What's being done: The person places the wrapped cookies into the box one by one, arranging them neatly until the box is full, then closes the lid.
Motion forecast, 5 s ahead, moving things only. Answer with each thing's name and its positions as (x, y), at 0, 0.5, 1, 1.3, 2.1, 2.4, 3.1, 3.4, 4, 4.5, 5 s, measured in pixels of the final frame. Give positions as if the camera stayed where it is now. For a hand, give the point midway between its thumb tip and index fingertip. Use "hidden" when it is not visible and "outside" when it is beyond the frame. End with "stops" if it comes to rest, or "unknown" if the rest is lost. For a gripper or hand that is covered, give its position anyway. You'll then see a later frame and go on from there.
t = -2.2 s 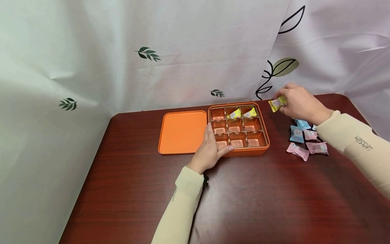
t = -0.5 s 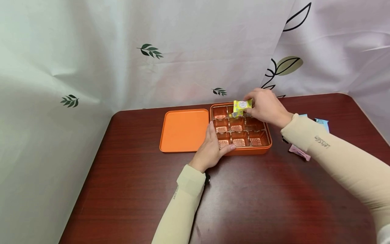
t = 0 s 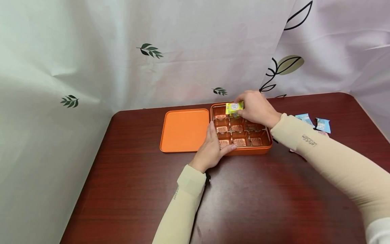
yellow wrapped cookie: (235, 107) (227, 109) (221, 111) (219, 114) (218, 116) (218, 116) (221, 115) stops
right hand: (235, 106) (228, 109) (222, 110) (220, 112) (217, 113) (218, 112) (222, 110) (230, 108) (249, 108) (267, 110) (283, 124)

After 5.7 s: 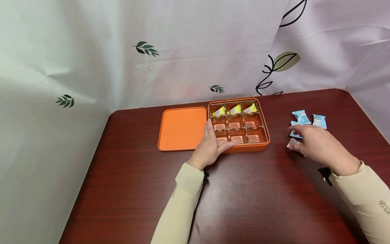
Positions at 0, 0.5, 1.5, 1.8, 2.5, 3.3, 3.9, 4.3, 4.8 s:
pink wrapped cookie: (293, 145) (293, 145) (294, 145) (294, 144) (292, 140) (287, 130) (284, 124) (281, 120) (278, 117)
right hand: (289, 137) (290, 145) (292, 146) (292, 145) (288, 137) (285, 127) (285, 123) (285, 120) (284, 117)

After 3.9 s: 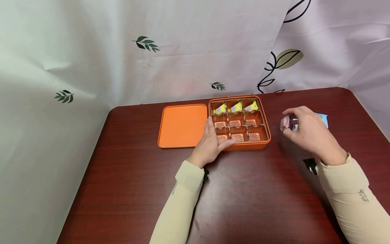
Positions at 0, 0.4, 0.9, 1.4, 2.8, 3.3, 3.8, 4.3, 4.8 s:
pink wrapped cookie: (286, 123) (284, 119) (281, 116) (276, 114) (258, 117) (255, 119) (253, 119) stops
right hand: (286, 121) (287, 119) (286, 116) (280, 115) (262, 116) (259, 117) (257, 116) (253, 116) (254, 117)

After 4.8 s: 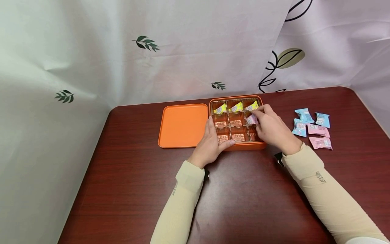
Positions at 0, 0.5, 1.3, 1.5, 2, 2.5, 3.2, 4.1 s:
right hand: (254, 117) (255, 120) (257, 121) (257, 120) (258, 118) (264, 119) (280, 127) (306, 138)

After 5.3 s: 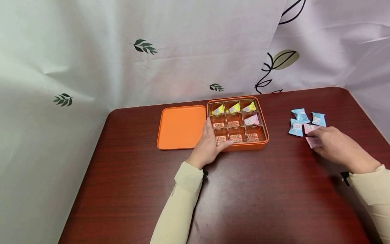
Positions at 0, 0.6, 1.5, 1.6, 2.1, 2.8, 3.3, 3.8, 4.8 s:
pink wrapped cookie: (313, 142) (312, 142) (308, 136) (307, 135) (306, 131) (303, 128) (294, 126) (287, 124) (277, 118)
right hand: (313, 142) (313, 143) (305, 135) (304, 135) (303, 131) (298, 127) (296, 124) (287, 122) (282, 116)

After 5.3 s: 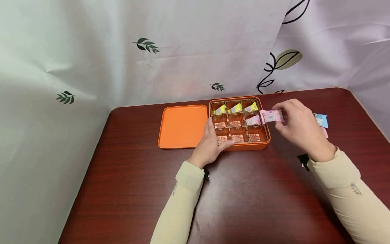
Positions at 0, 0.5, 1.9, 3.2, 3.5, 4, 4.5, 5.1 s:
pink wrapped cookie: (271, 117) (264, 115) (244, 117) (236, 121) stops
right hand: (277, 115) (268, 114) (247, 115) (238, 119) (237, 119) (235, 118) (235, 117) (238, 121)

